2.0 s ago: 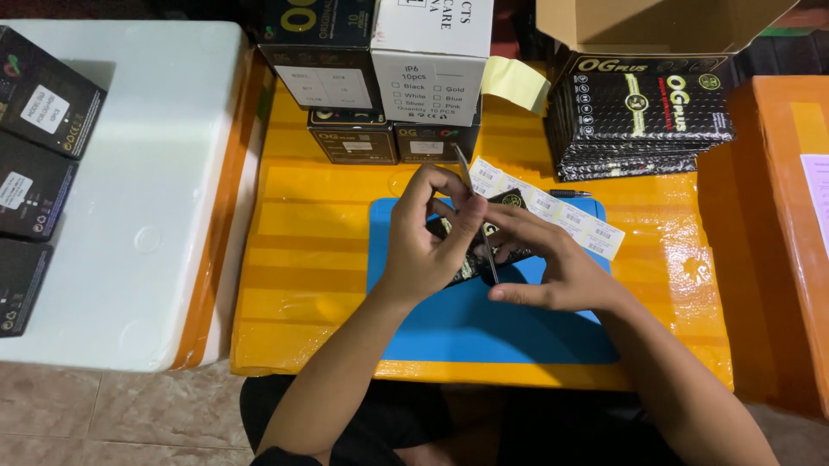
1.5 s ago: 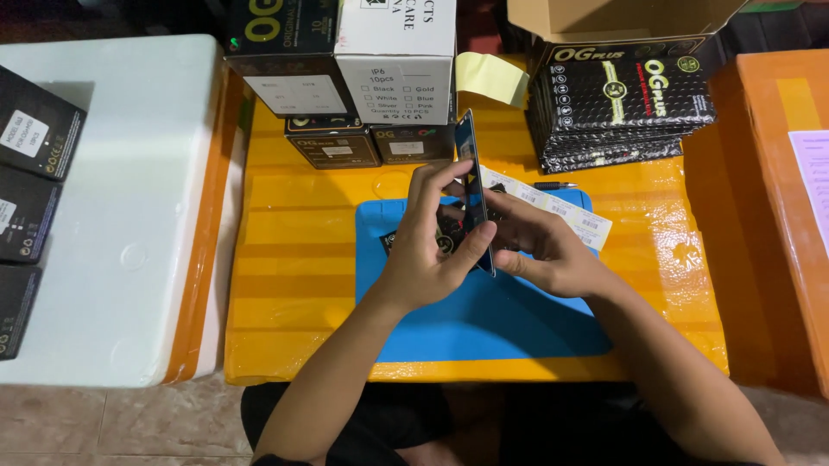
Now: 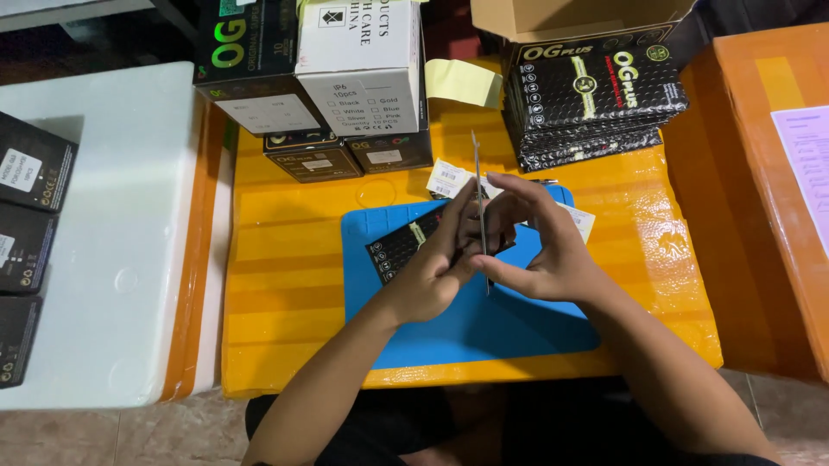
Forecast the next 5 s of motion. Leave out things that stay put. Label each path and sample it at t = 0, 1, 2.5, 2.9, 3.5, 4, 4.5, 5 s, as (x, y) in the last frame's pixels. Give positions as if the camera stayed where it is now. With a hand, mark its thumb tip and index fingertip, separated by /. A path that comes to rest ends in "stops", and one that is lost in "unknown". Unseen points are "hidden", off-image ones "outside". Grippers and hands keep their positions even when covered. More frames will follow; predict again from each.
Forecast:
phone screen panel with blue back and flex cable: (482, 214) (488, 217) (470, 200) (490, 226) (498, 276) (477, 184) (498, 154) (501, 148)
left hand: (482, 251)/(473, 176) (488, 254)/(472, 187) (478, 248)/(476, 175) (469, 268)/(498, 216) (479, 254)/(493, 241) (488, 264)/(483, 206) (481, 237)/(492, 271) (486, 231)/(498, 244)
right hand: (473, 262)/(490, 169) (489, 235)/(511, 140) (481, 321)/(453, 213) (514, 236)/(511, 180) (506, 285)/(513, 282) (495, 228)/(486, 212) (504, 203)/(494, 183) (501, 200)/(498, 179)

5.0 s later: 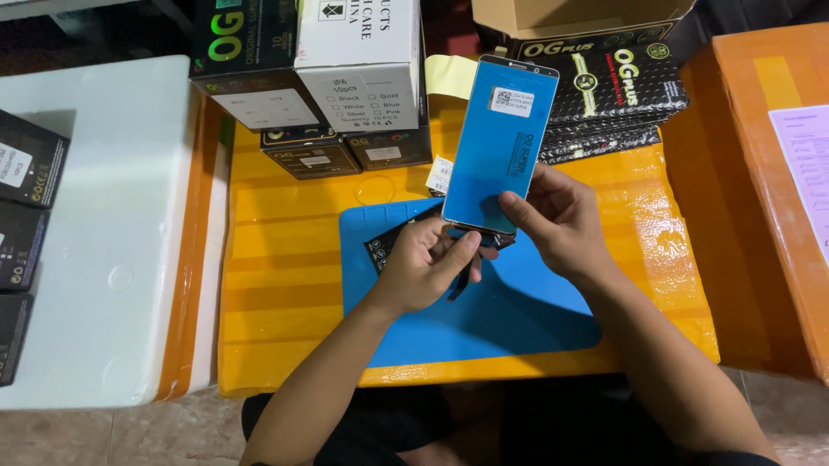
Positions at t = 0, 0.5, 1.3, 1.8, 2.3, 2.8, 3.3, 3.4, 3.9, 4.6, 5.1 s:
phone screen panel with blue back and flex cable: (500, 146) (517, 138) (568, 103) (509, 138) (496, 145) (480, 163) (463, 209) (463, 209) (405, 184) (464, 165) (464, 166)
clear OG Plus printed protective film: hidden hidden hidden hidden hidden hidden hidden hidden (405, 184) (464, 165) (464, 166)
left hand: (485, 229)/(497, 242) (486, 232)/(492, 242) (508, 293)/(517, 287) (510, 306)/(521, 293) (506, 299)/(512, 279) (492, 245)/(498, 237) (468, 234)/(481, 238) (478, 239)/(483, 242) (342, 188)/(334, 191) (432, 205)/(412, 148) (433, 204)/(422, 172)
right hand: (500, 198)/(497, 177) (506, 202)/(505, 176) (565, 146)/(560, 131) (515, 188)/(513, 170) (507, 196)/(503, 178) (493, 198)/(482, 190) (487, 212)/(475, 235) (492, 210)/(480, 238) (477, 211)/(488, 151) (539, 149)/(539, 148) (524, 170)/(529, 169)

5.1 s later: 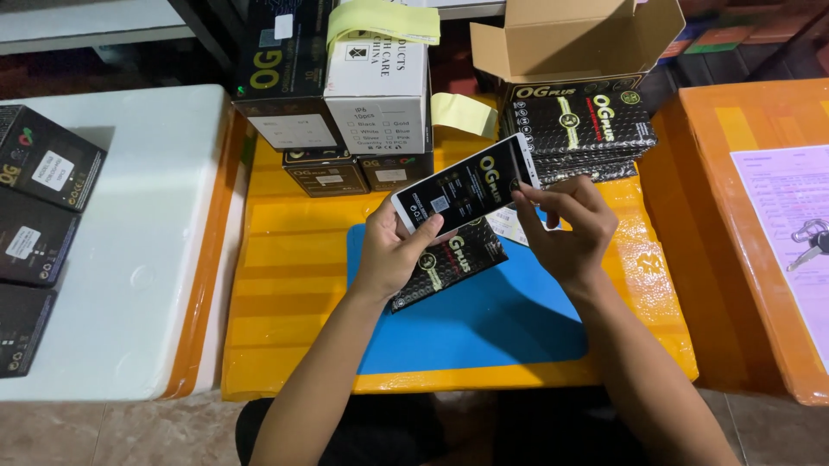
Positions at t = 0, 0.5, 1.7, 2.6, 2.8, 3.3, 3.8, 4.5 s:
phone screen panel with blue back and flex cable: (465, 188) (442, 165) (456, 184) (452, 199) (447, 197) (446, 192) (446, 182) (478, 239)
clear OG Plus printed protective film: (465, 188) (458, 226) (489, 242) (453, 250) (446, 244) (450, 230) (454, 206) (480, 217)
left hand: (436, 221)/(427, 193) (421, 203)/(407, 184) (435, 257)/(409, 171) (395, 209)/(390, 173) (389, 212)/(383, 180) (396, 213)/(391, 182) (426, 216)/(424, 194) (435, 214)/(440, 237)
right hand: (518, 192)/(522, 190) (505, 239)/(505, 245) (562, 203)/(571, 202) (522, 250)/(523, 254) (520, 242)/(519, 245) (531, 229)/(529, 231) (538, 206)/(533, 211) (555, 190)/(550, 203)

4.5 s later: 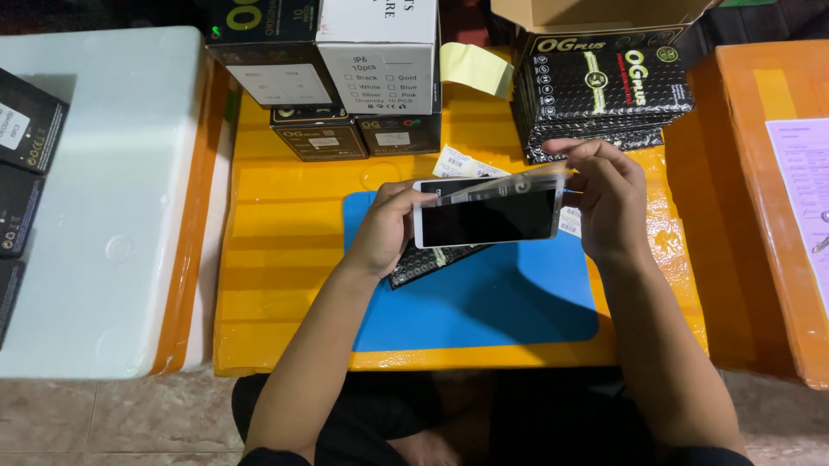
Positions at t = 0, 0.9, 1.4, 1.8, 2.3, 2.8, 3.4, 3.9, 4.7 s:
phone screen panel with blue back and flex cable: (488, 212) (478, 205) (465, 203) (474, 203) (474, 197) (471, 194) (478, 198) (481, 195) (473, 186)
clear OG Plus printed protective film: (492, 188) (484, 178) (468, 189) (475, 192) (475, 186) (470, 183) (478, 189) (482, 187) (481, 175)
left hand: (442, 183)/(447, 209) (415, 177)/(432, 187) (399, 169)/(416, 177) (405, 175)/(426, 179) (417, 173)/(439, 179) (422, 169)/(438, 182) (430, 171)/(453, 181) (418, 177)/(438, 193) (422, 174)/(439, 174)
right hand: (577, 159)/(570, 173) (574, 154)/(562, 168) (560, 181)/(555, 191) (564, 167)/(557, 180) (562, 157)/(554, 169) (551, 156)/(544, 167) (549, 156)/(543, 167) (551, 152)/(546, 162) (561, 158)/(559, 167)

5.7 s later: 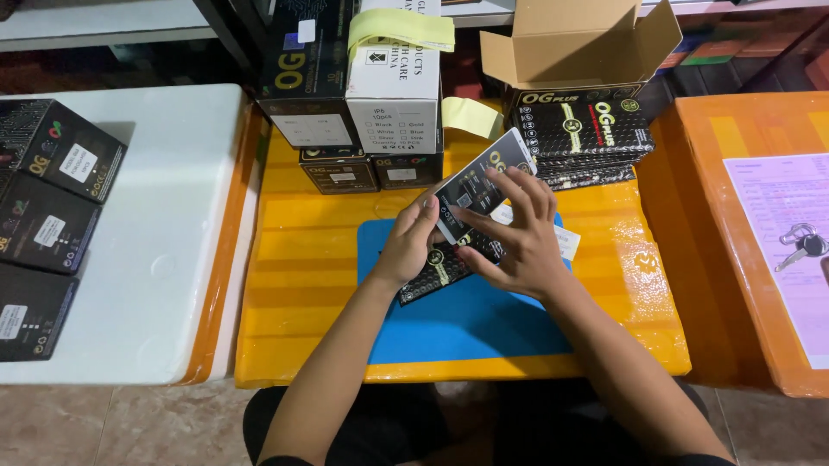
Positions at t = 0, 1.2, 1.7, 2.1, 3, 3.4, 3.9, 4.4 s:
left hand: (441, 186)/(456, 171) (420, 193)/(434, 177) (447, 215)/(449, 189) (464, 217)/(457, 187) (466, 209)/(464, 191) (459, 208)/(459, 192) (444, 196)/(456, 184) (441, 199)/(446, 180)
right hand: (461, 250)/(453, 211) (548, 171)/(540, 151) (550, 168)/(539, 175) (537, 177)/(545, 184) (554, 179)/(557, 191) (566, 161)/(559, 173) (465, 252)/(451, 220) (475, 241)/(459, 208)

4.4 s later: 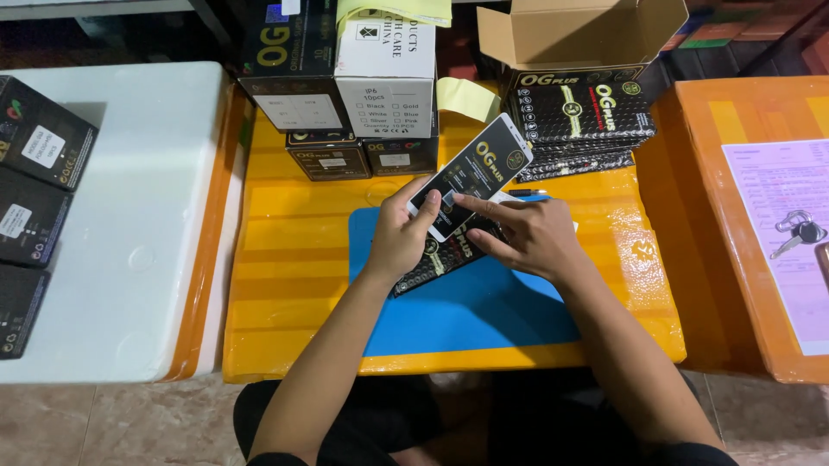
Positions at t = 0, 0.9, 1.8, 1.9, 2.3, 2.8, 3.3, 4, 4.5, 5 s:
phone screen panel with blue back and flex cable: (470, 177) (483, 182) (476, 224) (477, 221) (472, 210) (462, 212) (469, 242) (432, 189) (452, 213) (413, 193)
clear OG Plus printed protective film: (470, 177) (483, 182) (476, 224) (477, 221) (472, 210) (462, 212) hidden hidden hidden hidden
black OG Plus bubble pouch: (442, 254) (442, 254) (442, 254) (442, 254) (442, 254) (442, 254) (442, 254) (442, 254) (442, 254) (417, 248)
white strip of label stickers: (508, 203) (508, 203) (508, 203) (508, 203) (508, 203) (508, 203) (508, 203) (500, 204) (519, 183) (536, 197)
left hand: (435, 186)/(441, 166) (460, 209)/(461, 187) (451, 206)/(457, 222) (451, 203)/(464, 214) (456, 211)/(456, 206) (448, 202)/(451, 194) (464, 215)/(493, 219) (427, 174)/(440, 177) (453, 204)/(448, 194) (409, 181)/(404, 206)
right hand: (470, 230)/(454, 196) (507, 193)/(500, 183) (488, 234)/(486, 236) (492, 229)/(491, 234) (488, 214)/(489, 212) (525, 184)/(492, 179) (502, 211)/(508, 197) (507, 222)/(504, 196) (548, 191)/(533, 175) (569, 186)/(547, 178)

